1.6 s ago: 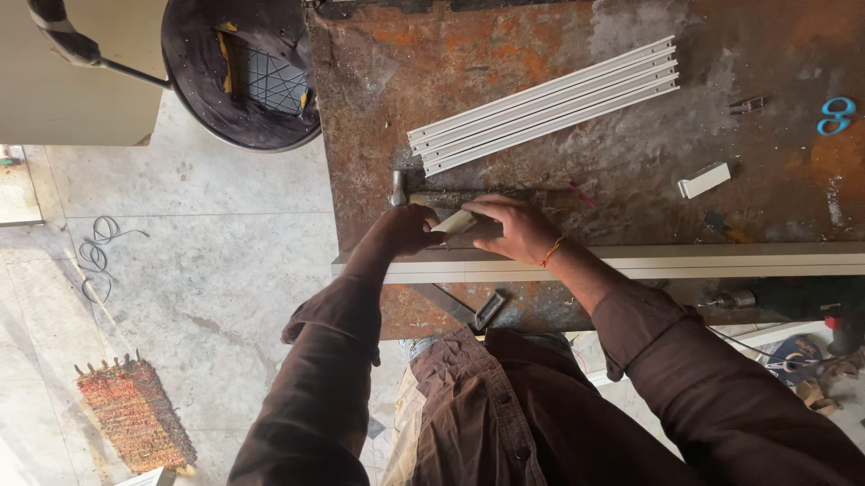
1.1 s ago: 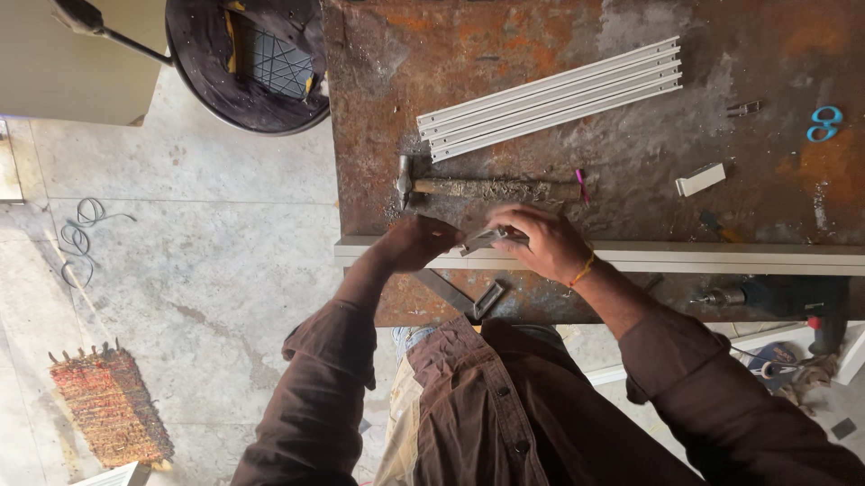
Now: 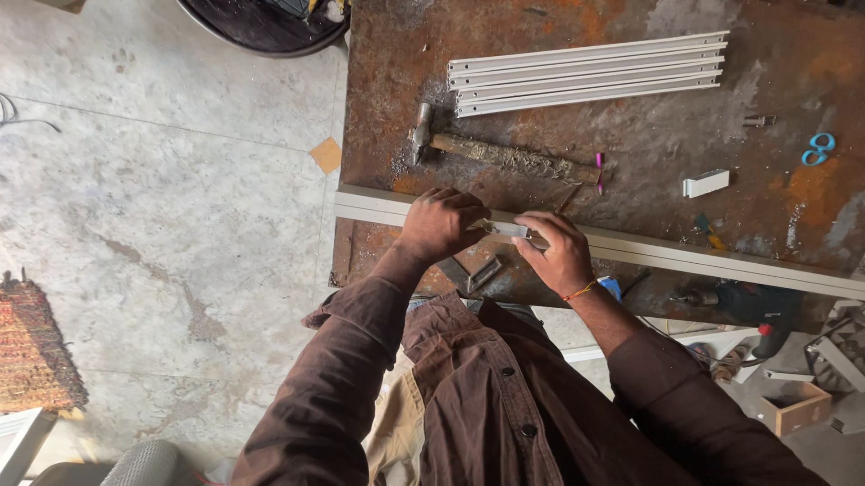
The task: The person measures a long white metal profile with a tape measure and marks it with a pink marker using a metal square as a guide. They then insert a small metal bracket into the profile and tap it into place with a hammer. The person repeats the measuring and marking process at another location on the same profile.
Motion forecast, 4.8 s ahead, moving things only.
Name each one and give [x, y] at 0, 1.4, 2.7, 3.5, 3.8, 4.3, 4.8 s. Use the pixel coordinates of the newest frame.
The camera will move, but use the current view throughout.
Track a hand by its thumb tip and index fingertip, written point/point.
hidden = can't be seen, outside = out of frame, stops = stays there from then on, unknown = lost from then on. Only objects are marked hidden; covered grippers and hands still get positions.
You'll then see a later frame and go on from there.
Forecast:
small white metal bracket: [504, 229] [505, 231] [494, 222] [504, 195] [512, 220] [500, 216] [498, 216]
hammer with worn wooden handle: [503, 157] [493, 156] [548, 285] [580, 371] [569, 399] [533, 423] [532, 405]
left hand: [487, 234]/[485, 216] [490, 232]/[484, 219] [481, 226]/[480, 209] [490, 208]/[489, 187] [487, 226]/[493, 206] [479, 223]/[478, 203] [471, 220]/[475, 202]
right hand: [516, 239]/[520, 220] [513, 175]/[514, 142] [534, 321]/[558, 302] [561, 391]/[572, 390] [549, 413]/[561, 418] [510, 444]/[522, 448] [510, 431]/[525, 431]

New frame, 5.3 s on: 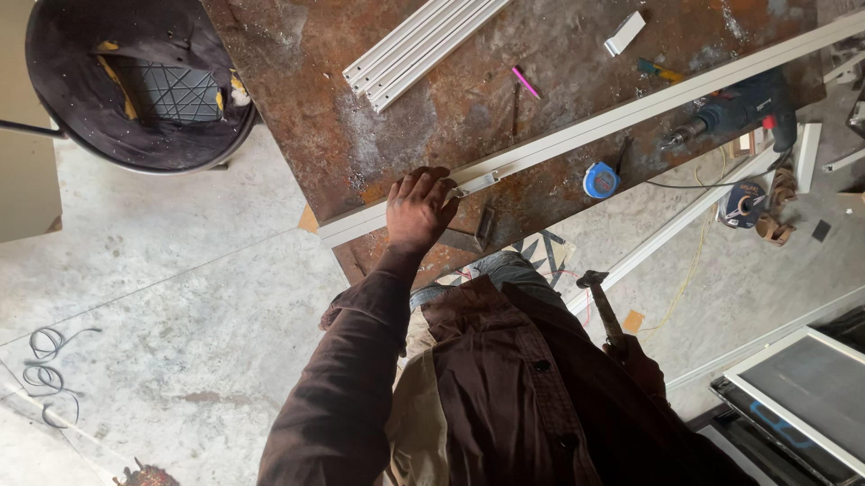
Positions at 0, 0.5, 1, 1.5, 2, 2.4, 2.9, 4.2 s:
hammer with worn wooden handle: [610, 321] [602, 326] [598, 314] [543, 244] [529, 240] [516, 233] [600, 278] [562, 166]
left hand: [456, 198]/[450, 184] [457, 195]/[452, 182] [456, 194]/[451, 178] [455, 197]/[449, 182] [453, 196]/[446, 179] [457, 196]/[450, 178] [458, 191]/[452, 176] [485, 193]/[468, 158]
right hand: [604, 350]/[617, 344] [598, 352]/[608, 348] [593, 343]/[603, 336] [544, 272]/[555, 252] [527, 264]/[538, 240] [528, 262]/[542, 247] [592, 304]/[601, 297] [555, 232]/[573, 189]

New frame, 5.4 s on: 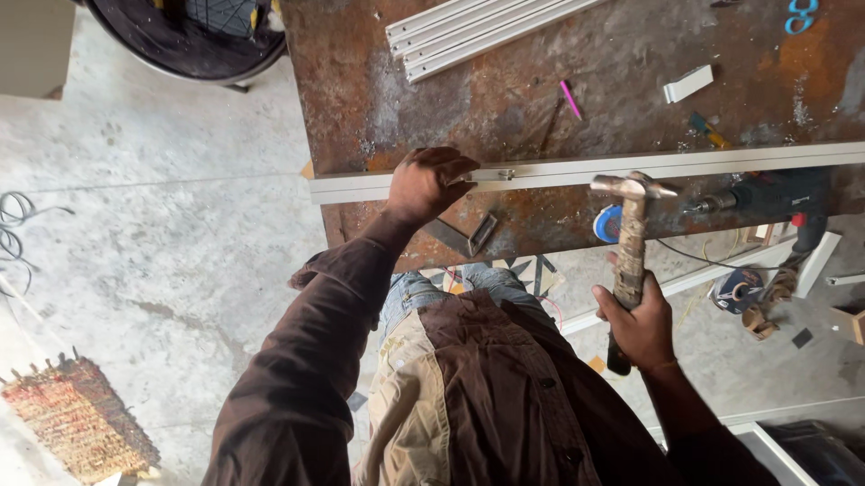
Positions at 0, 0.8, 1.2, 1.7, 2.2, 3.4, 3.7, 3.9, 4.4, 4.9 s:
hammer with worn wooden handle: [630, 267] [608, 275] [598, 273] [604, 277] [585, 255] [631, 271] [625, 268] [622, 263] [612, 259] [602, 259]
right hand: [597, 289]/[614, 264] [575, 297]/[591, 271] [576, 291]/[584, 285] [581, 295]/[589, 296] [567, 279]/[580, 275] [604, 286]/[608, 293] [599, 287]/[602, 293] [595, 285]/[598, 292] [584, 283]/[590, 289] [580, 281]/[586, 280]

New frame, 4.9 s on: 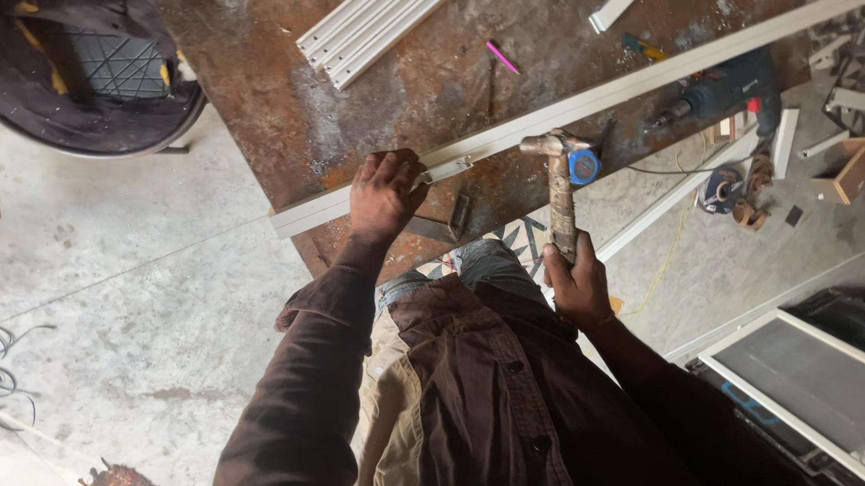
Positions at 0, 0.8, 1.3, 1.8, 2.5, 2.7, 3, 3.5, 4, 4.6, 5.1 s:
small white metal bracket: [449, 169] [440, 166] [450, 164] [434, 168] [487, 209] [498, 179] [514, 159] [518, 18] [511, 30] [522, 13] [522, 13]
hammer with worn wooden handle: [564, 219] [520, 220] [555, 225] [628, 205] [580, 9] outside stops
long white metal profile: [581, 103] [581, 103] [581, 103] [581, 103] [581, 103] [581, 103] [581, 103] [581, 103] [581, 103] [581, 103] [640, 38]
metal try square: [442, 229] [442, 229] [442, 229] [442, 229] [442, 229] [442, 229] [442, 229] [442, 229] [442, 170] [410, 63] [381, 38]
left hand: [425, 181]/[419, 166] [421, 181]/[417, 163] [427, 182]/[423, 166] [424, 188]/[417, 169] [496, 225]/[484, 210] [502, 201]/[494, 181] [517, 165]/[515, 149] [515, 216]/[489, 200] [486, 174]/[466, 152] [471, 76]/[457, 51] [451, 45]/[436, 15]
right hand: [548, 247]/[554, 244] [518, 248]/[530, 226] [547, 253]/[559, 235] [632, 234]/[650, 201] [607, 15]/outside [560, 83]/[540, 77] [554, 155]/[523, 143] [546, 16]/outside [538, 28]/outside [629, 34]/outside [628, 51]/[616, 23]

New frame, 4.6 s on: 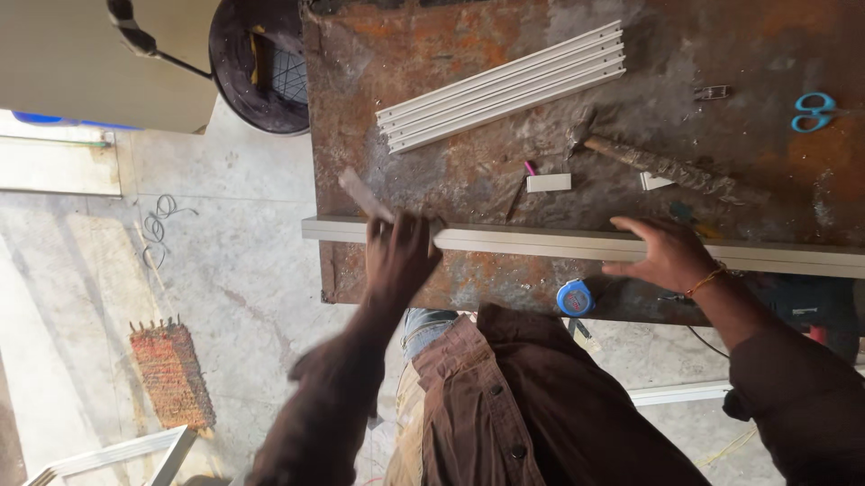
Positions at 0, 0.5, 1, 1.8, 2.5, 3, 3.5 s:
long white metal profile: [601, 247] [644, 270] [699, 275] [577, 242] [556, 269] [528, 270] [538, 274]
metal try square: [384, 213] [394, 173] [380, 202] stops
blue tape measure: [574, 298] [574, 298] [574, 298] [574, 298] [567, 315] [556, 313] [548, 318]
left hand: [429, 246]/[420, 223] [439, 207]/[433, 179] [476, 264]/[477, 230] [344, 275]/[326, 266] [290, 252]/[290, 252] [292, 254]/[275, 253] [286, 250]/[272, 251]
right hand: [609, 270]/[617, 222] [621, 277]/[617, 247] [619, 277]/[620, 249] [588, 256]/[585, 230] [539, 326]/[560, 299] [538, 321]/[551, 294] [531, 327]/[544, 300]

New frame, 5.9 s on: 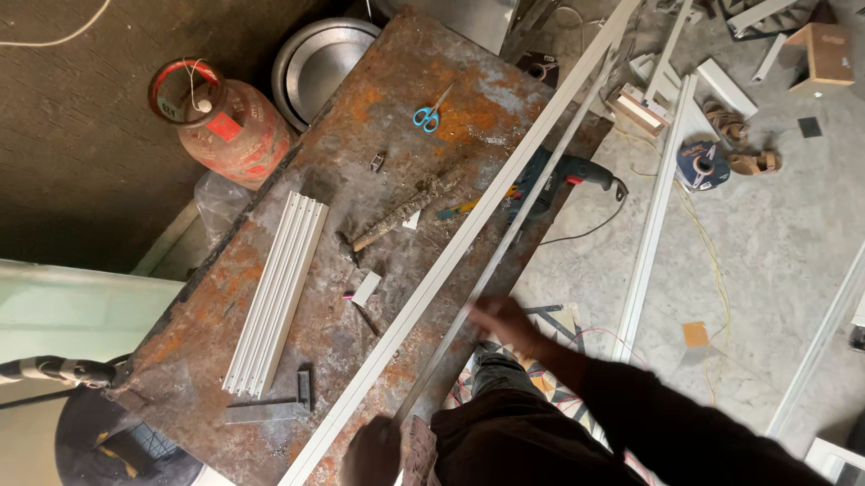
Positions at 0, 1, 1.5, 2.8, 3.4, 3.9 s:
long white metal profile: [462, 239] [462, 239] [522, 175] [410, 282] [341, 362] [339, 369]
blue tape measure: [383, 439] [493, 265] [490, 258] [327, 408] outside outside
right hand: [479, 299]/[478, 310] [592, 103]/[595, 93] [581, 109]/[585, 99] [431, 261]/[419, 258] [438, 267]/[425, 259] [442, 272]/[427, 262]

